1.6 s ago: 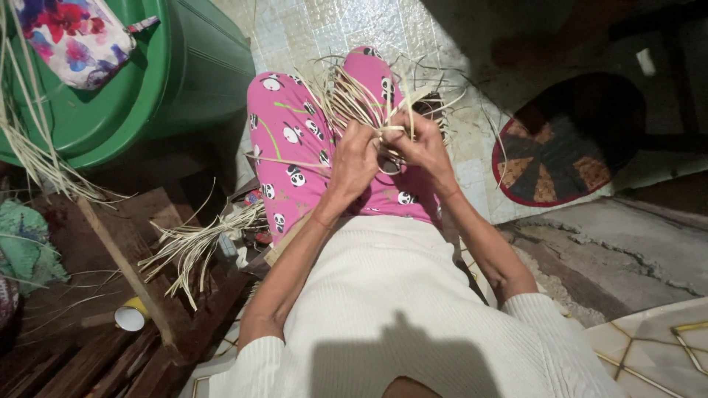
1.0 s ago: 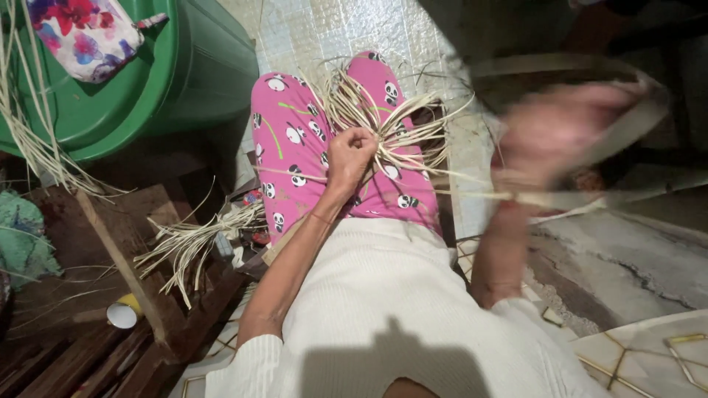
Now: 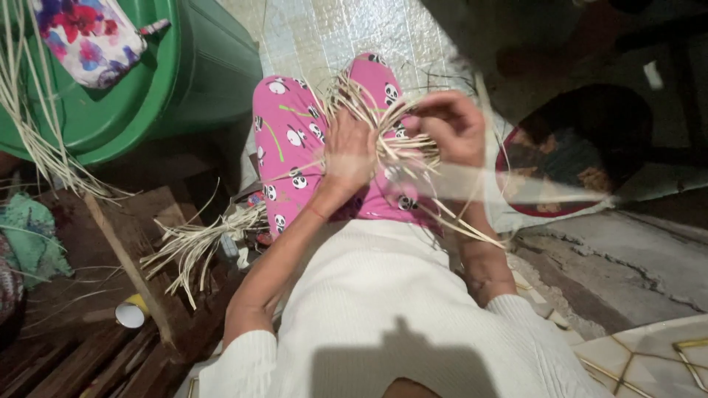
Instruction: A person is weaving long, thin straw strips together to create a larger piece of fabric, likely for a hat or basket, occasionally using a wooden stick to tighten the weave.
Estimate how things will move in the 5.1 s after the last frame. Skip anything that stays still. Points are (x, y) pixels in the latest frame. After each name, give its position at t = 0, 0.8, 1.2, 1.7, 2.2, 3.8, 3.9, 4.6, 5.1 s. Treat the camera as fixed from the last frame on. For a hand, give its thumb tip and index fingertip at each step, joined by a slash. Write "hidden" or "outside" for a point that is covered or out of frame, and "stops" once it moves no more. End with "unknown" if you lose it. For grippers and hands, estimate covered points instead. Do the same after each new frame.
woven straw piece with loose ends: (383, 135) (378, 137) (379, 138) (380, 136) (383, 136) (393, 130) (394, 131) (378, 128) (371, 119)
left hand: (377, 130)/(366, 130) (372, 150)/(376, 147) (371, 146)/(374, 143) (372, 148)/(374, 145) (381, 154)/(379, 151) (391, 138)/(388, 135) (394, 141)/(391, 137) (265, 110)/(252, 102) (372, 132)/(367, 132)
right hand: (418, 153)/(411, 112) (385, 160)/(382, 157) (386, 164)/(383, 163) (383, 146)/(385, 158) (386, 145)/(387, 151) (468, 148)/(456, 154) (494, 176)/(477, 181) (385, 146)/(423, 99) (383, 131)/(380, 118)

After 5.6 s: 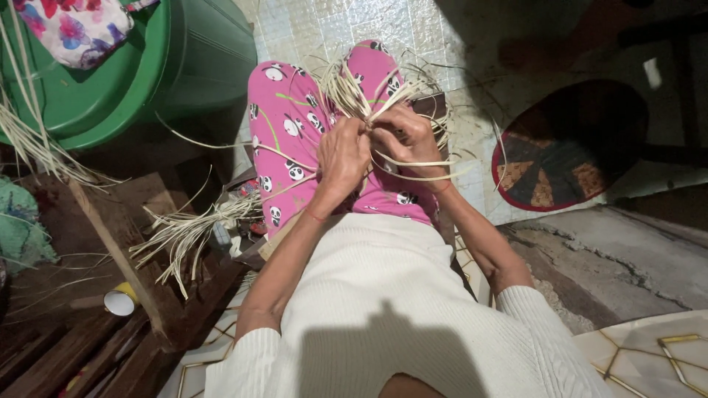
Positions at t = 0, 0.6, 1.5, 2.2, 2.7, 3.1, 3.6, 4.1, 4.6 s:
woven straw piece with loose ends: (370, 117) (375, 122) (378, 128) (377, 130) (378, 127) (386, 134) (388, 133) (385, 126) (389, 136)
left hand: (363, 138)/(362, 133) (365, 133)/(367, 133) (363, 146)/(364, 142) (369, 143)/(369, 141) (373, 147)/(375, 143) (376, 144)/(380, 143) (378, 140)/(379, 141) (383, 151)/(388, 146) (384, 145)/(384, 147)
right hand: (372, 133)/(371, 121) (383, 129)/(379, 120) (377, 144)/(386, 146) (378, 145)/(383, 143) (378, 141)/(377, 134) (390, 156)/(385, 151) (393, 148)/(391, 150) (392, 134)/(392, 126) (394, 165)/(393, 156)

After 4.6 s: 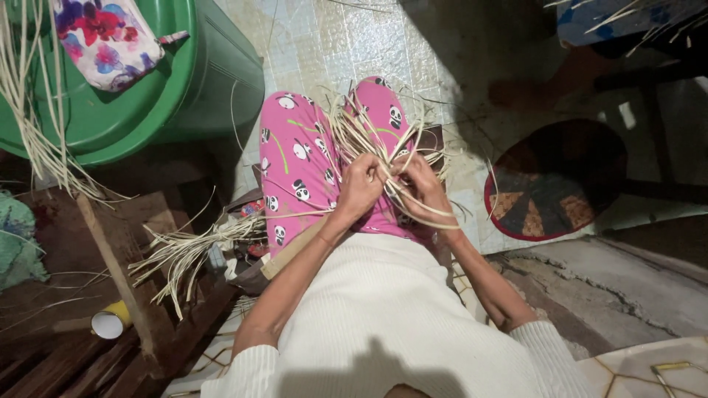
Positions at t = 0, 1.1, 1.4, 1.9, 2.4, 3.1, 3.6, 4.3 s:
woven straw piece with loose ends: (387, 158) (392, 164) (393, 159) (412, 168) (405, 139) stops
flat wooden stick: (297, 248) (297, 248) (297, 248) (297, 248) (297, 248) (284, 245) (261, 264) (223, 269)
left hand: (383, 166)/(383, 168) (381, 175)/(379, 178) (384, 174)/(377, 178) (336, 78)/(328, 77) (296, 152)/(291, 152) (241, 193)/(232, 192) (225, 223)/(217, 222) (206, 229)/(191, 236)
right hand: (393, 184)/(392, 176) (381, 204)/(386, 182) (389, 207)/(383, 181) (400, 210)/(399, 183) (384, 217)/(368, 212) (346, 219)/(330, 205) (338, 236)/(329, 229) (311, 242)/(305, 229)

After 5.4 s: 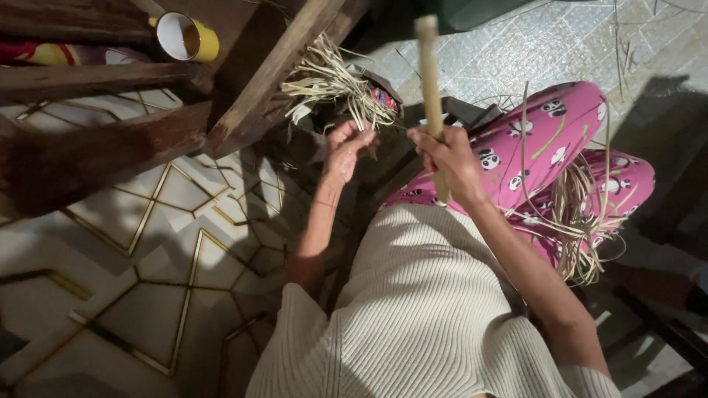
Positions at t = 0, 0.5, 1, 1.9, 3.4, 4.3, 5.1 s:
flat wooden stick: (433, 105) (386, 83) (384, 82) (392, 77) (412, 67) (378, 80) (402, 58)
tied bundle of straw strips: (345, 88) (351, 77) (349, 79) (354, 89) (366, 83) (375, 85) (380, 95)
left hand: (375, 134)/(369, 128) (381, 143)/(378, 138) (329, 89)/(322, 88) (333, 94)/(330, 92) (377, 114)/(368, 109) (377, 95)/(376, 96) (384, 109)/(384, 116)
right hand: (415, 136)/(416, 148) (384, 129)/(395, 142) (387, 134)/(398, 145) (391, 127)/(401, 137) (401, 115)/(405, 127) (389, 112)/(398, 110) (394, 111)/(406, 120)

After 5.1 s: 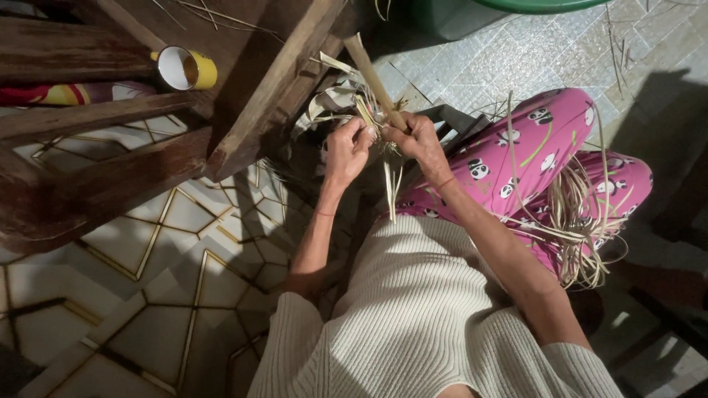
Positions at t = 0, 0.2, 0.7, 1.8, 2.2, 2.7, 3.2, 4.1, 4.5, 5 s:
flat wooden stick: (378, 91) (374, 92) (376, 93) (380, 72) (373, 87) (650, 50) (604, 141) (553, 243) (694, 210) (707, 228)
tied bundle of straw strips: (368, 116) (367, 114) (374, 113) (388, 113) (387, 104) (349, 130) (306, 132) (364, 153) stops
long single straw strip: hidden hidden hidden hidden hidden (500, 156) outside (609, 205) (620, 201) (639, 209)
left hand: (373, 130)/(373, 137) (372, 129)/(372, 135) (373, 130)/(370, 132) (380, 133)/(387, 139) (366, 128)/(376, 128) (361, 135)/(357, 143) (301, 110)/(303, 112) (601, 217)/(595, 218) (595, 200)/(600, 200) (603, 202)/(601, 201)
right hand: (381, 134)/(393, 142) (382, 135)/(390, 137) (386, 136)/(396, 140) (392, 131)/(391, 119) (395, 138)/(399, 122) (566, 103)/(562, 94) outside (582, 239)/(590, 226) (618, 228)/(630, 217) (642, 212)/(636, 222)

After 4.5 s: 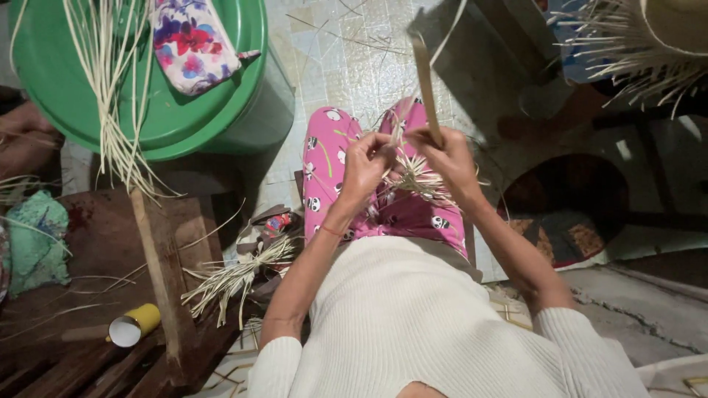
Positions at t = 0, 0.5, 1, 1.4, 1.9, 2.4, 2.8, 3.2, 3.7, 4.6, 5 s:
flat wooden stick: (428, 99) (438, 104) (422, 104) (402, 97) (398, 96) (353, 155) (340, 161) (348, 184) (346, 204) (356, 61) (414, 30)
long single straw strip: (398, 135) (408, 129) (389, 134) (374, 138) (378, 137) (352, 134) (335, 134) (256, 116) (331, 131) (365, 129) (333, 174)
left hand: (392, 147)/(396, 143) (395, 144)/(397, 143) (383, 150)/(386, 141) (376, 160)/(377, 146) (380, 151)/(379, 145) (356, 165)/(353, 153) (337, 153)/(333, 153) (266, 122)/(265, 125) (332, 156)/(332, 149) (361, 140)/(366, 151) (302, 244)/(299, 245)
right hand: (413, 150)/(410, 139) (401, 135)/(406, 142) (385, 138)/(390, 137) (377, 137)/(381, 131) (390, 131)/(384, 127) (369, 158)/(362, 151) (352, 150)/(346, 148) (370, 178)/(371, 181) (369, 217)/(372, 213) (349, 93)/(369, 113) (409, 33)/(415, 56)

